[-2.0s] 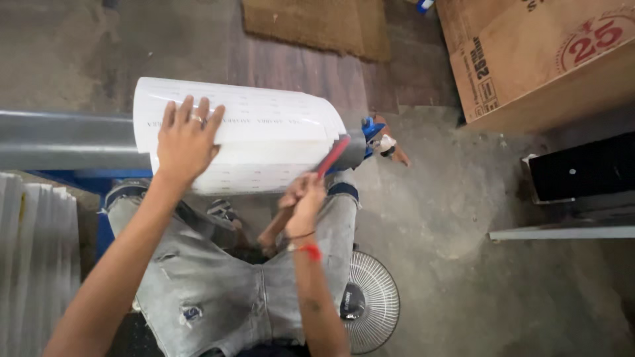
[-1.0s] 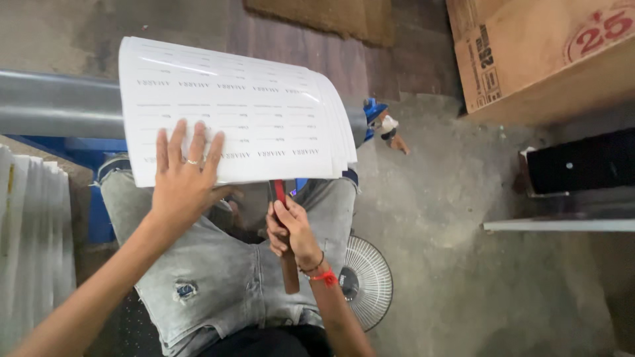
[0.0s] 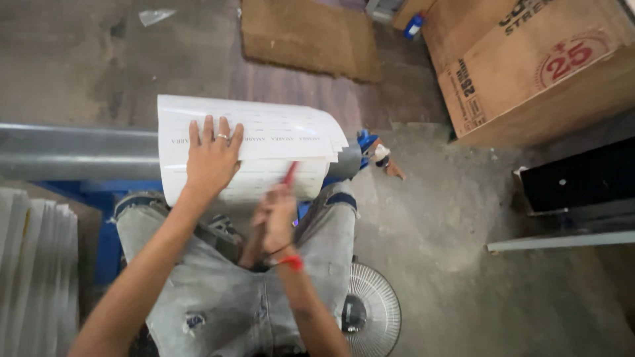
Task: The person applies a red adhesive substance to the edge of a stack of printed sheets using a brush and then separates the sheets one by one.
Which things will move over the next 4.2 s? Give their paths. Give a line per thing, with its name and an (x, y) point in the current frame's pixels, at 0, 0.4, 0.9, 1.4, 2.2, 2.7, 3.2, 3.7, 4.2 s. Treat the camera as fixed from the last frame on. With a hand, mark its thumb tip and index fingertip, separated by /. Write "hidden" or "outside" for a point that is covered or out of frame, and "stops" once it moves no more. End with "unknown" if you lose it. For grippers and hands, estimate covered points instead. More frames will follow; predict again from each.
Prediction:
red-bladed knife with wooden handle: (271, 211) (278, 227) (306, 202) (277, 240) (286, 210) (339, 184) (327, 209) (304, 230) (305, 217)
stack of large printed label sheets: (253, 129) (243, 129) (238, 132) (248, 145) (236, 133) (241, 140) (240, 137) (240, 143) (232, 114)
roll of laminated label sheets: (248, 178) (243, 184) (243, 181) (253, 195) (242, 183) (250, 190) (246, 190) (249, 194) (241, 166)
left hand: (236, 160)/(237, 123) (228, 159)/(226, 125) (222, 163)/(223, 129) (228, 178)/(230, 145) (223, 159)/(223, 125) (224, 176)/(230, 136) (227, 181)/(231, 140) (224, 178)/(230, 140) (219, 129)/(215, 109)
right hand: (283, 185)/(274, 192) (280, 200)/(275, 211) (317, 186)/(309, 192) (264, 206)/(258, 217) (288, 187)/(277, 194) (333, 180)/(334, 181) (332, 225)/(329, 222) (300, 220)/(302, 237) (306, 205)/(299, 215)

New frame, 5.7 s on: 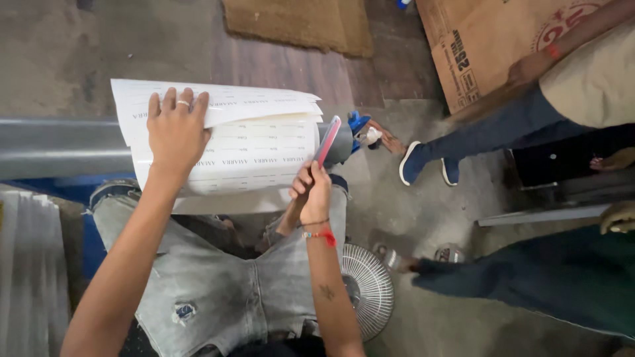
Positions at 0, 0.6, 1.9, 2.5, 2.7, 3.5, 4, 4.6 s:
red-bladed knife with wooden handle: (310, 177) (219, 218) (285, 223) (296, 187) (226, 216) (282, 209) (262, 218) (268, 244)
stack of large printed label sheets: (218, 103) (221, 117) (225, 136) (221, 121) (223, 123) (221, 113) (222, 132) (215, 141)
roll of laminated label sheets: (233, 159) (237, 170) (238, 186) (233, 175) (237, 175) (231, 167) (228, 186) (228, 196)
left hand: (206, 125)/(202, 95) (207, 157)/(210, 117) (218, 171)/(206, 127) (207, 149)/(203, 113) (211, 152)/(208, 113) (208, 139)/(206, 108) (207, 157)/(208, 122) (214, 190)/(190, 143)
right hand: (315, 163)/(307, 169) (224, 186)/(220, 198) (284, 188)/(278, 200) (295, 168)/(287, 176) (231, 181)/(224, 193) (283, 196)/(276, 204) (276, 184)/(267, 192) (256, 199)/(253, 214)

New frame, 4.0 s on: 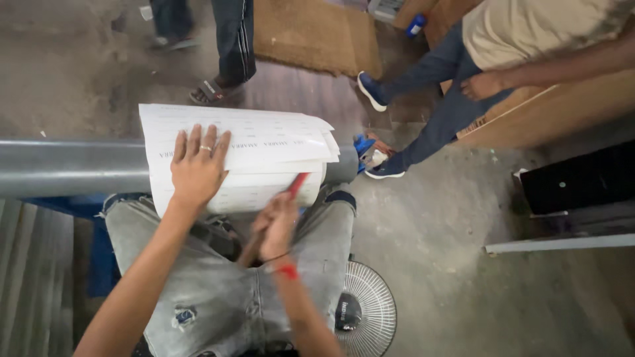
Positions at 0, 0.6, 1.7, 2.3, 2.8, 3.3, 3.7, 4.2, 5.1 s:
red-bladed knife with wooden handle: (272, 220) (277, 243) (285, 323) stops
stack of large printed label sheets: (238, 137) (232, 144) (219, 198) (234, 211) (184, 223) (177, 205) (157, 220) (217, 215) (291, 199)
left hand: (222, 160)/(226, 126) (228, 190)/(209, 144) (201, 265)/(218, 229) (142, 244)/(128, 238) outside/(66, 275) (65, 305)/(77, 292) (49, 308)/(28, 296) (99, 243)/(87, 229) (180, 228)/(162, 205)
right hand: (286, 189)/(277, 196) (267, 200)/(263, 215) (349, 204)/(328, 201) (303, 258)/(296, 238) (242, 277)/(240, 251) (304, 264)/(281, 255) (323, 213)/(313, 200) (360, 215)/(352, 201) (418, 251)/(421, 225)

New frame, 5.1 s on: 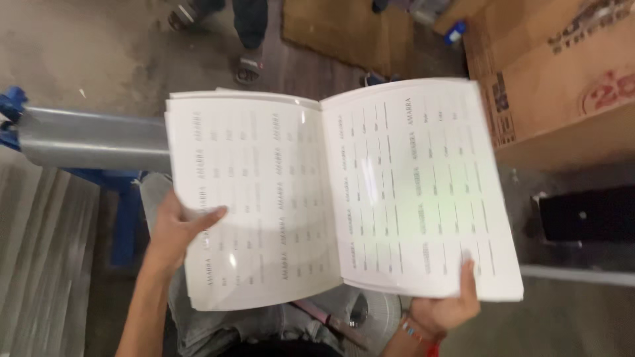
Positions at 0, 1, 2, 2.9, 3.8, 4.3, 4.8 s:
red-bladed knife with wooden handle: (332, 322) (332, 322) (352, 309) (368, 270) (389, 165) (318, 329) (317, 308)
stack of large printed label sheets: (335, 198) (297, 194) (297, 204) (248, 196) (229, 199) (256, 167) (295, 184)
left hand: (223, 214)/(205, 188) (290, 275)/(269, 245) (302, 259)/(312, 255) (287, 266)/(288, 256) (264, 301)/(252, 284) (259, 232)/(262, 250) (334, 263)/(328, 257)
right hand: (461, 267)/(462, 241) (314, 313)/(323, 292) (335, 322)/(342, 308) (354, 278)/(364, 269) (379, 172)/(377, 170) (338, 332)/(342, 313) (375, 234)/(358, 220)

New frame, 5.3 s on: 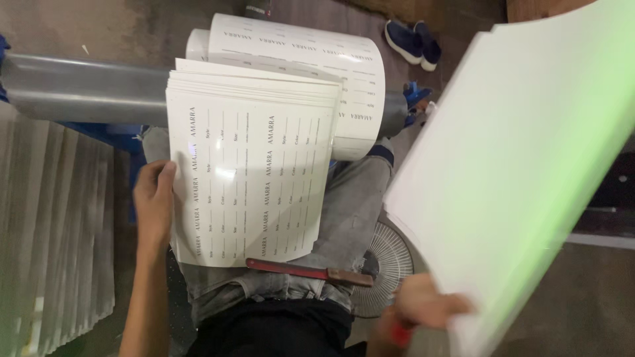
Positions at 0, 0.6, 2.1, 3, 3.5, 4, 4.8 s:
stack of small printed label sheets: (253, 169) (252, 178) (174, 215) (157, 203) (136, 182) (141, 228) (161, 182)
left hand: (173, 164)/(171, 162) (205, 169)/(196, 153) (44, 147)/(101, 176) (141, 227)/(90, 183) (124, 201)/(81, 199) (129, 235)/(83, 179) (131, 223)/(105, 168)
right hand: (401, 265)/(416, 243) (327, 180)/(323, 164) (309, 139)/(288, 122) (252, 214)/(259, 185) (246, 187)/(272, 169) (251, 200)/(248, 158) (263, 209)/(277, 133)

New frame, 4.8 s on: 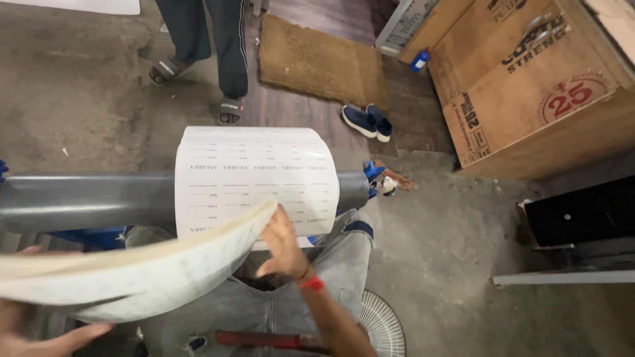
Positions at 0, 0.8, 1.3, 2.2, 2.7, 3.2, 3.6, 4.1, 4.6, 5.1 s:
stack of small printed label sheets: (144, 273) (153, 265) (199, 231) (394, 234) (389, 267) (375, 238) (387, 259) (410, 241) (280, 211) (81, 207)
left hand: (104, 319)/(78, 264) (113, 306)/(86, 264) (207, 261)/(175, 246) (336, 246)/(322, 217) (339, 262)/(339, 233) (324, 264)/(327, 243) (319, 264)/(313, 244) (337, 265)/(330, 232) (205, 306)/(208, 260) outside
right hand: (242, 281)/(249, 207) (235, 265)/(232, 223) (280, 223)/(297, 202) (437, 264)/(448, 246) (469, 272)/(487, 230) (408, 256)/(423, 228) (437, 282)/(455, 268) (461, 275)/(471, 256) (329, 212)/(327, 192) (186, 133)/(177, 104)

